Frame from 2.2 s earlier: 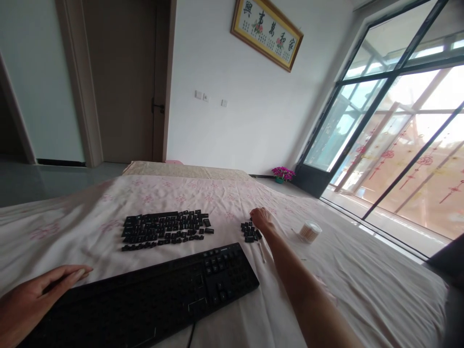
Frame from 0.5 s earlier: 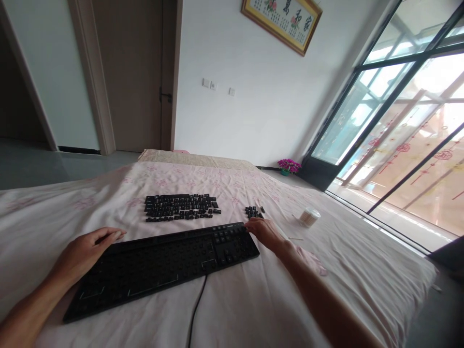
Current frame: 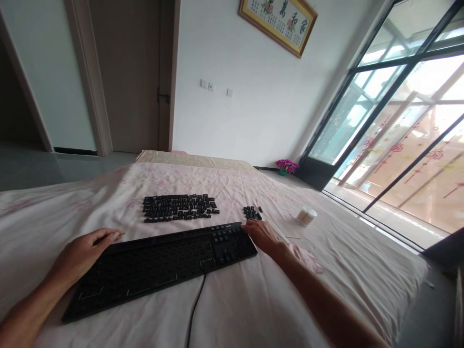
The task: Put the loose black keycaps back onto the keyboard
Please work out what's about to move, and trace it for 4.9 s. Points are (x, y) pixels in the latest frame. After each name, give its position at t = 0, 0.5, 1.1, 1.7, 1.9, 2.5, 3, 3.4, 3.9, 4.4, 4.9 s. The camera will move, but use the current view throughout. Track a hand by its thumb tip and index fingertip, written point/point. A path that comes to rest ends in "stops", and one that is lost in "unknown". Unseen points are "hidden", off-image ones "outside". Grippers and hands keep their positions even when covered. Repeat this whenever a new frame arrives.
black keycap: hidden hidden hidden hidden hidden hidden (234, 209) (224, 215) (202, 230) (188, 255) (185, 249)
left hand: (119, 233)/(120, 235) (119, 233)/(121, 236) (120, 233)/(121, 236) (120, 232)/(121, 235) (120, 232)/(121, 235) (120, 232)/(122, 236) (120, 231)/(122, 234) (120, 232)/(122, 234) (148, 231)/(152, 221) (188, 258)/(191, 249) (182, 253)/(183, 248)
right hand: (247, 231)/(245, 235) (253, 230)/(240, 227) (246, 206)/(245, 206) (242, 201)/(241, 203) (245, 201)/(244, 202) (247, 207)/(246, 207) (239, 205)/(236, 204) (231, 207)/(229, 207) (206, 231)/(201, 229) (193, 258)/(186, 260) (187, 257)/(185, 255)

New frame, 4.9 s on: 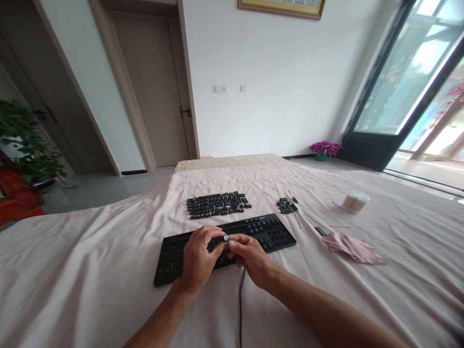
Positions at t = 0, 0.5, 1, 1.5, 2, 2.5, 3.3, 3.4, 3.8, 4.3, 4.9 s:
black keycap: (225, 238) (230, 246) (229, 244) (227, 246) (260, 225) (267, 226) hidden hidden hidden hidden (258, 234)
left hand: (224, 240)/(224, 236) (230, 249)/(232, 243) (226, 245)/(230, 242) (224, 247)/(227, 242) (193, 224)/(191, 213) (171, 228)/(172, 226) unknown
right hand: (228, 243)/(226, 242) (231, 244)/(232, 247) (230, 244)/(228, 243) (229, 245)/(228, 243) (260, 226)/(257, 225) (268, 226)/(266, 225) (273, 233)/(271, 238) (274, 234)/(272, 240) (278, 226)/(271, 231) (271, 229)/(261, 226) (262, 236)/(255, 233)

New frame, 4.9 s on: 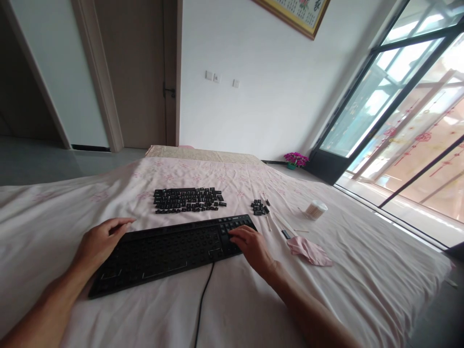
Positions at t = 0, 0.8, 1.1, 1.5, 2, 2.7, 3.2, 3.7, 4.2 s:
black keycap: (230, 235) (200, 251) (199, 248) (201, 248) (204, 251) (205, 258) (234, 228) (240, 228) (238, 227)
left hand: (129, 224)/(132, 222) (200, 243)/(194, 243) (197, 245)/(191, 243) (197, 246)/(193, 243) (204, 250)/(199, 246) (203, 264)/(205, 254) (175, 235)/(177, 220) (119, 222)/(119, 218) (117, 224)/(118, 221)
right hand: (233, 238)/(227, 234) (200, 255)/(200, 246) (200, 255)/(200, 246) (201, 253)/(200, 248) (204, 255)/(201, 251) (205, 258)/(200, 255) (234, 231)/(232, 228) (241, 227)/(237, 227) (240, 229)/(243, 233)

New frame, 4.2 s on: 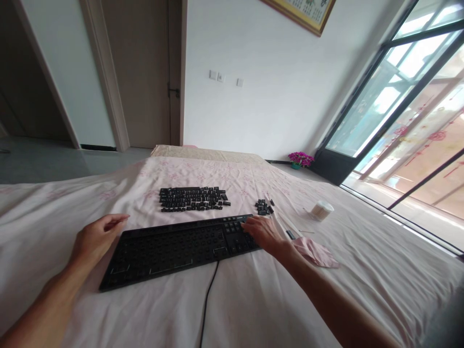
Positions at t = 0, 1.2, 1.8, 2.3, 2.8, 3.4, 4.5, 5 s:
right hand: (245, 228)/(247, 233) (247, 231)/(242, 228) (258, 239)/(242, 226) (258, 242)/(241, 229) (253, 228)/(245, 224) (247, 226)/(244, 224) (244, 228)/(242, 225) (247, 232)/(241, 229)

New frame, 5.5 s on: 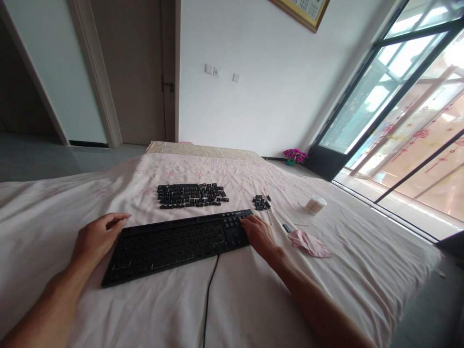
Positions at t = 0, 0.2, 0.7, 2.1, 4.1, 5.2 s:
right hand: (245, 224)/(239, 222) (244, 223)/(242, 222) (249, 219)/(243, 217) (246, 220)/(248, 217) (256, 194)/(255, 193) (250, 206)/(248, 206)

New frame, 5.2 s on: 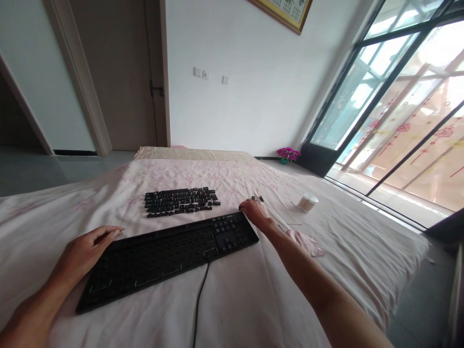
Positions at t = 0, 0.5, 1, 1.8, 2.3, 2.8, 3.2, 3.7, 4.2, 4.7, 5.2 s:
black keycap: hidden hidden hidden hidden hidden hidden hidden (234, 214) (224, 219) (222, 230) (225, 240)
black keycap: (241, 209) (246, 219) stops
wire keycap puller with dark handle: (279, 229) (279, 229) (268, 222) (244, 206) (241, 211) (243, 212) (245, 212) (260, 211) (264, 223) (270, 239) (270, 239)
right hand: (242, 208)/(239, 209) (276, 211)/(274, 210) (273, 216)/(272, 215) (245, 199)/(242, 207) (244, 204)/(240, 212) (246, 208)/(241, 217) (250, 203)/(243, 212) (261, 208)/(257, 208) (255, 221)/(250, 222) (225, 237)/(222, 226) (227, 243)/(225, 234)

